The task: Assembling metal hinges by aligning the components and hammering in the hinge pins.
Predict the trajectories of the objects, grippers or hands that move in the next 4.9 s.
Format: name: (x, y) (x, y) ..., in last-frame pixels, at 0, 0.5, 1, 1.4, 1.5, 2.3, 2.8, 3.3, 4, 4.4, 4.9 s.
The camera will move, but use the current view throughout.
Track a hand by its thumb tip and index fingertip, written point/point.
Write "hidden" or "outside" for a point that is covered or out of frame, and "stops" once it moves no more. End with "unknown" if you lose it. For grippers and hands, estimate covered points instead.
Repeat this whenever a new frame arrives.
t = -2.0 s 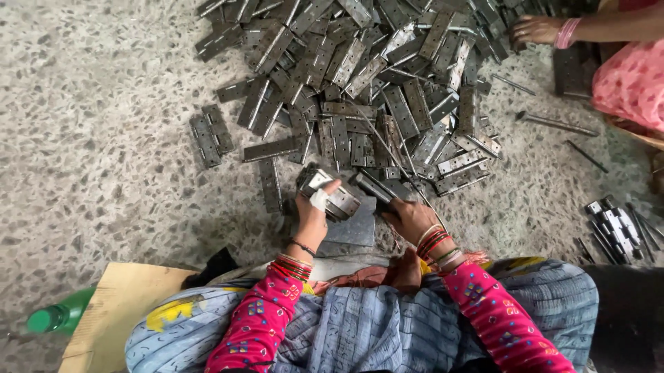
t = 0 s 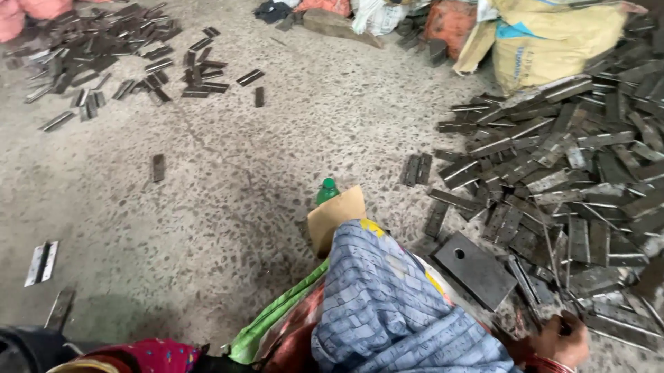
pair of hooked metal rods: (557, 259) (557, 259) (557, 259) (557, 259) (557, 259) (553, 268) (615, 294) (644, 313) stops

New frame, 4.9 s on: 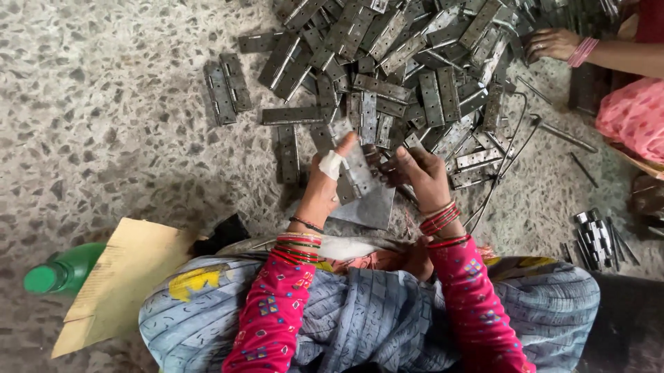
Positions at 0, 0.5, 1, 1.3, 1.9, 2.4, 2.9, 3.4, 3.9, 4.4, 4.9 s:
stack of metal hinges: (348, 166) (338, 166) (349, 161) (350, 174) (343, 175) (347, 171) (332, 159) (336, 164) (341, 166) (344, 164) (349, 168)
left hand: (350, 138)/(355, 143) (352, 146)/(351, 148) (355, 139)/(357, 146) (359, 150)/(364, 155) (358, 146)/(358, 149) (361, 144)/(361, 147) (344, 143)/(336, 143) (347, 147)/(342, 148) (353, 147)/(347, 141) (352, 154)/(355, 150) (353, 144)/(353, 144)
right hand: (402, 151)/(398, 154) (420, 169)/(431, 158) (413, 151)/(416, 141) (403, 163)/(414, 157) (423, 154)/(432, 154) (419, 170)/(429, 172) (346, 186)/(348, 173) (400, 140)/(406, 139) (405, 143)/(404, 147) (386, 128)/(392, 115) (422, 151)/(412, 149)

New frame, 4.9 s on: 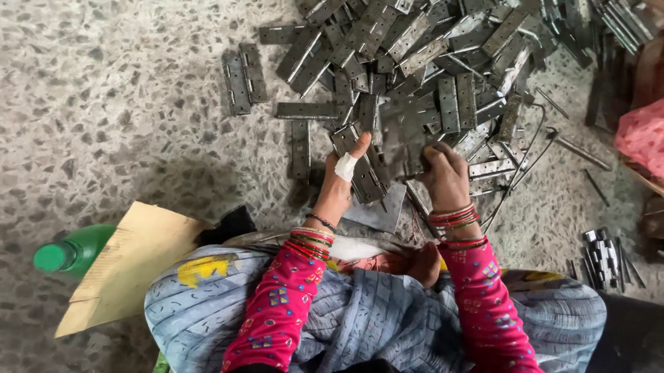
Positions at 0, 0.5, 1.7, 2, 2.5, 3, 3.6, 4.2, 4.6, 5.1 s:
large steel bolt: (418, 205) hidden (410, 204) (412, 204) (411, 178) (405, 181) (423, 163) (407, 193) (410, 194) (410, 204)
stack of metal hinges: (359, 164) (378, 181) (396, 187) (392, 186) (390, 184) (386, 187) (387, 182) (366, 180) (367, 177) (360, 194)
left hand: (365, 139)/(364, 140) (387, 171)/(388, 164) (406, 204)/(396, 163) (400, 195)/(394, 167) (398, 196)/(392, 168) (398, 196)/(389, 171) (394, 196)/(391, 170) (379, 176)/(370, 159) (362, 160)/(360, 157) (344, 171)/(344, 169)
right hand: (432, 151)/(423, 149) (408, 194)/(408, 182) (403, 205)/(405, 183) (408, 209)/(419, 206) (425, 204)/(433, 200) (416, 213)/(421, 215) (434, 201)/(427, 214) (417, 207)/(424, 206) (420, 206)/(423, 200) (436, 202)/(433, 200)

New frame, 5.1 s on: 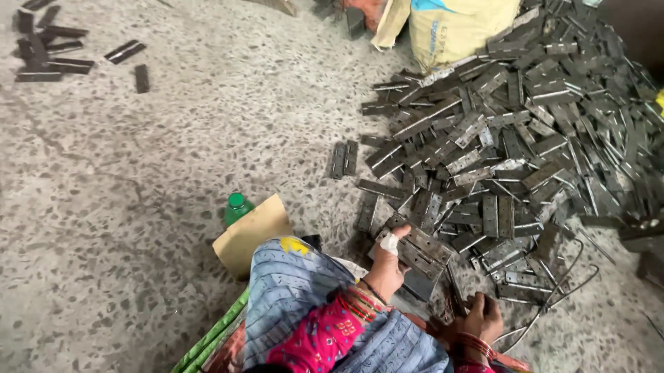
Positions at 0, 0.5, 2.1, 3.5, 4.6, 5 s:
stack of metal hinges: (413, 252) (78, 311) hidden hidden hidden hidden
left hand: (405, 230)/(404, 231) outside (330, 129)/(318, 98) (409, 194)/(405, 189) (381, 176)/(380, 172) (382, 177)/(380, 172)
right hand: (480, 295)/(478, 295) (469, 296)/(474, 294) (468, 310)/(476, 302) (434, 236)/(449, 243) (389, 232)/(395, 222) (404, 224)/(406, 220)

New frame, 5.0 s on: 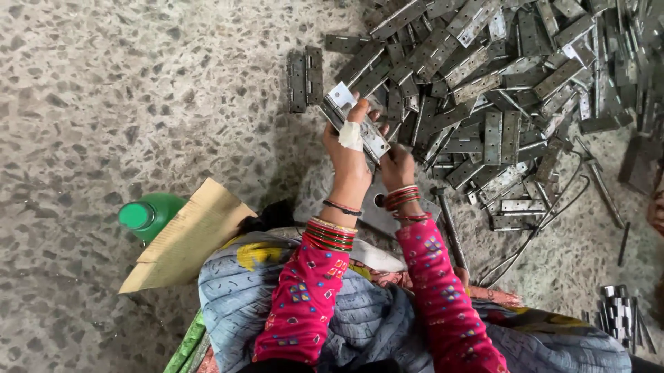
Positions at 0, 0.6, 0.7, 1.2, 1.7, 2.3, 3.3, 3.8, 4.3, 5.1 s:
small stack of metal hinges: (356, 122) (350, 118) (351, 120) (350, 122) (353, 124) (357, 125) (369, 127) (377, 144) (377, 140) (350, 158)
dark steel hinge: hidden (387, 192) (387, 193) (385, 197) (422, 197) (422, 199) (414, 200) (424, 202) stops
left hand: (362, 105)/(357, 93) (358, 104)/(348, 94) (358, 104)/(349, 93) (362, 105)/(353, 95) (369, 107)/(359, 103) (373, 109)/(363, 105) (388, 121)/(376, 117) (399, 132)/(384, 129) (401, 135)/(386, 133) (373, 146)/(351, 129)
right hand: (381, 152)/(383, 145) (389, 203)/(400, 195) (386, 206)/(401, 193) (395, 203)/(403, 201) (434, 205)/(427, 197) (437, 207)/(409, 211) (407, 221)/(393, 227) (403, 226)/(393, 221) (395, 234)/(391, 221) (395, 228)/(391, 217)

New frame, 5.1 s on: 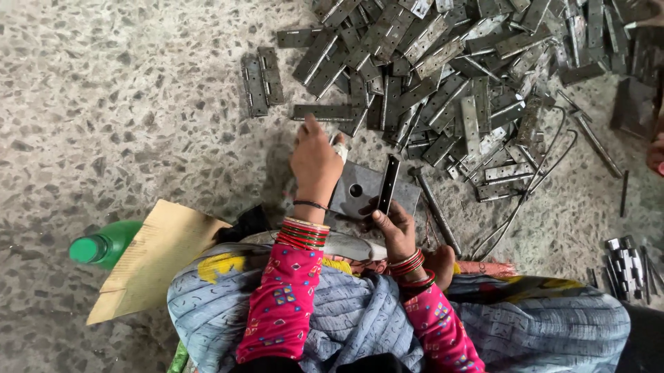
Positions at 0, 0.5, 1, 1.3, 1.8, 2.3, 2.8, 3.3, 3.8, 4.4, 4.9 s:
large steel bolt: (436, 211) (436, 211) (428, 203) (431, 201) (464, 169) (455, 169) (451, 168) (451, 167) (472, 163) (430, 177) (429, 177)
small stack of metal hinges: (318, 150) (308, 161) stops
dark steel hinge: (387, 186) (393, 184) (394, 170) (401, 173) (400, 179) (395, 179) (397, 171) (386, 168) (386, 175) (380, 180) (381, 192)
left hand: (339, 135)/(315, 121) (401, 183)/(394, 182) (413, 190)/(400, 165) (415, 193)/(399, 162) (414, 196)/(402, 166) (411, 197)/(401, 168) (402, 184)/(392, 161) (386, 180)/(394, 157) (386, 172)/(389, 166) (383, 184)/(380, 170) (382, 186)/(380, 169)
right hand: (375, 213)/(371, 203) (385, 213)/(381, 204) (434, 234)/(447, 229) (439, 231)/(449, 228) (463, 214)/(468, 208) (460, 213)/(463, 204) (453, 202)/(447, 203) (451, 202)/(444, 205) (465, 208)/(463, 201) (434, 209)/(436, 209) (431, 208)/(433, 208)

